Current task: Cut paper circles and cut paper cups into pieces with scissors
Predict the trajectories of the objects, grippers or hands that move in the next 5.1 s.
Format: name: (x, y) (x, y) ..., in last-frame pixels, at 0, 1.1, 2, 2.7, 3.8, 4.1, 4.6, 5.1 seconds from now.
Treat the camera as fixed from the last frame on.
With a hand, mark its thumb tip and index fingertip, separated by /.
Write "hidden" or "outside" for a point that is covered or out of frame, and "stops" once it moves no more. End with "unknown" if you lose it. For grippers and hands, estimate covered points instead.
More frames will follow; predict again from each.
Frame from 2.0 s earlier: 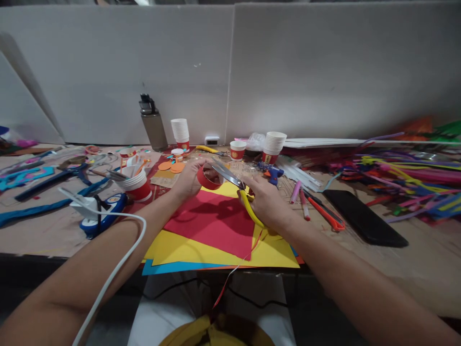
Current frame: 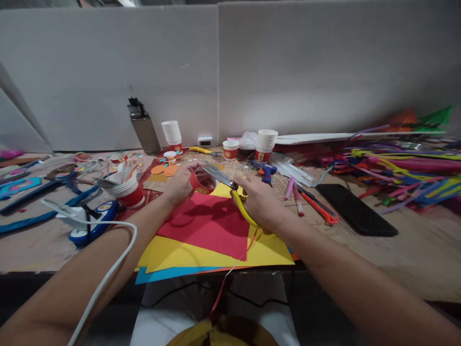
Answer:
yellow and red handled scissors: (234, 187) (234, 187) (235, 186) (242, 181) (236, 190) stops
red paper cup ring: (203, 180) (205, 181) (206, 181) (206, 173) (195, 160) (197, 163) stops
long thin red and white paper strip: (233, 268) (232, 268) (232, 269) (238, 263) (241, 266) (239, 264) (241, 262) hidden
left hand: (215, 175)/(208, 171) (215, 176)/(209, 173) (214, 173)/(210, 172) (203, 168)/(203, 163) (190, 158)/(183, 149) (194, 162)/(188, 153) stops
right hand: (237, 193)/(232, 182) (235, 193)/(231, 182) (232, 194)/(228, 182) (239, 187)/(240, 171) (244, 186)/(237, 180) (252, 227)/(238, 228) (256, 243)/(247, 240) (238, 200)/(236, 203)

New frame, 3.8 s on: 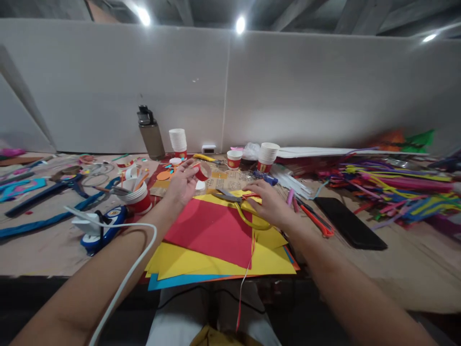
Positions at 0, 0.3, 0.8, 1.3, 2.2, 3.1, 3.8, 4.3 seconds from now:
red paper cup ring: (202, 171) (204, 174) (203, 176) (205, 175) (207, 180) stops
left hand: (198, 170)/(191, 160) (201, 173)/(196, 164) (200, 173)/(195, 167) (200, 171)/(194, 166) (206, 177)/(201, 169) (209, 178)/(203, 172) stops
right hand: (248, 198)/(241, 192) (256, 239)/(243, 240) (260, 253)/(251, 251) (243, 212)/(241, 214) (245, 197)/(243, 198) (244, 195)/(246, 196) (245, 194)/(245, 195) (247, 195)/(247, 198)

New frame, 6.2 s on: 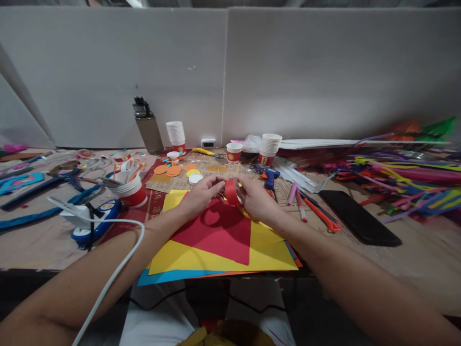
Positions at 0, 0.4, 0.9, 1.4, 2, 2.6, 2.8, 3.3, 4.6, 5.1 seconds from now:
yellow and red handled scissors: (236, 192) (237, 192) (237, 192) (240, 179) (237, 177) (234, 186) stops
red paper cup ring: (233, 191) (225, 192) (206, 176) (205, 173) (202, 170) stops
left hand: (227, 184)/(230, 183) (229, 187)/(226, 190) (217, 171)/(214, 171) (212, 167)/(207, 166) (205, 160)/(198, 159) (206, 162)/(201, 162) (206, 162)/(200, 161) (206, 161)/(203, 164) (213, 169)/(209, 168) (213, 170)/(208, 170)
right hand: (232, 188)/(226, 187) (230, 189)/(219, 183) (250, 204)/(247, 199) (247, 195)/(245, 173) (239, 193)/(233, 172) (230, 195)/(229, 188) (233, 196)/(230, 193) (235, 197)/(230, 197) (236, 197)/(234, 194) (237, 197)/(235, 195)

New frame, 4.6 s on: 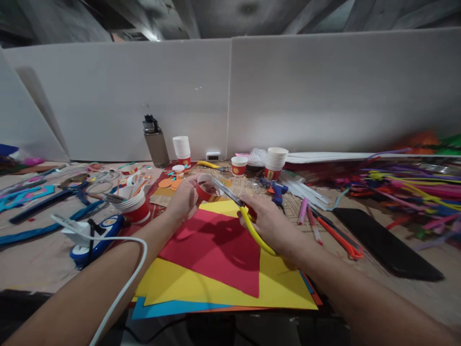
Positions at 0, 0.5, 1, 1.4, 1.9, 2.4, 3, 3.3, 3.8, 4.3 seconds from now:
left hand: (217, 185)/(213, 184) (217, 187)/(212, 186) (214, 183)/(212, 182) (215, 184)/(208, 189) (214, 183)/(213, 184) (214, 182)/(213, 185) (211, 177)/(210, 180) (217, 185)/(215, 190) (217, 184)/(216, 188) (219, 188)/(216, 192)

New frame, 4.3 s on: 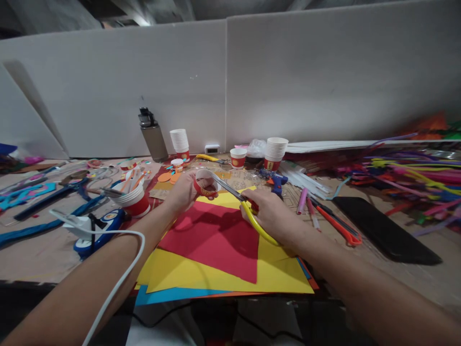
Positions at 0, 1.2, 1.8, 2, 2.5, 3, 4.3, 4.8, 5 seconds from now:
yellow and red handled scissors: (242, 199) (245, 200) (250, 189) (255, 182) (241, 199) stops
red paper cup ring: (205, 184) (205, 182) (193, 170) (184, 165) (199, 174) (200, 176) (211, 185) (210, 183) (213, 187)
short thin white paper strip: hidden hidden hidden hidden (219, 208) (223, 200) (240, 222) (242, 223) (235, 222)
left hand: (217, 180)/(214, 184) (213, 174)/(212, 178) (197, 164)/(193, 164) (190, 164)/(186, 162) (200, 168)/(196, 168) (202, 167)/(198, 168) (222, 188)/(216, 186) (217, 177)/(214, 178) (220, 181)/(214, 185)
right hand: (243, 206)/(241, 204) (247, 208)/(245, 209) (246, 197)/(243, 187) (252, 190)/(252, 174) (240, 209)/(240, 211) (240, 206)/(244, 211) (243, 208)/(244, 214) (241, 206)/(241, 210) (239, 208)/(238, 208)

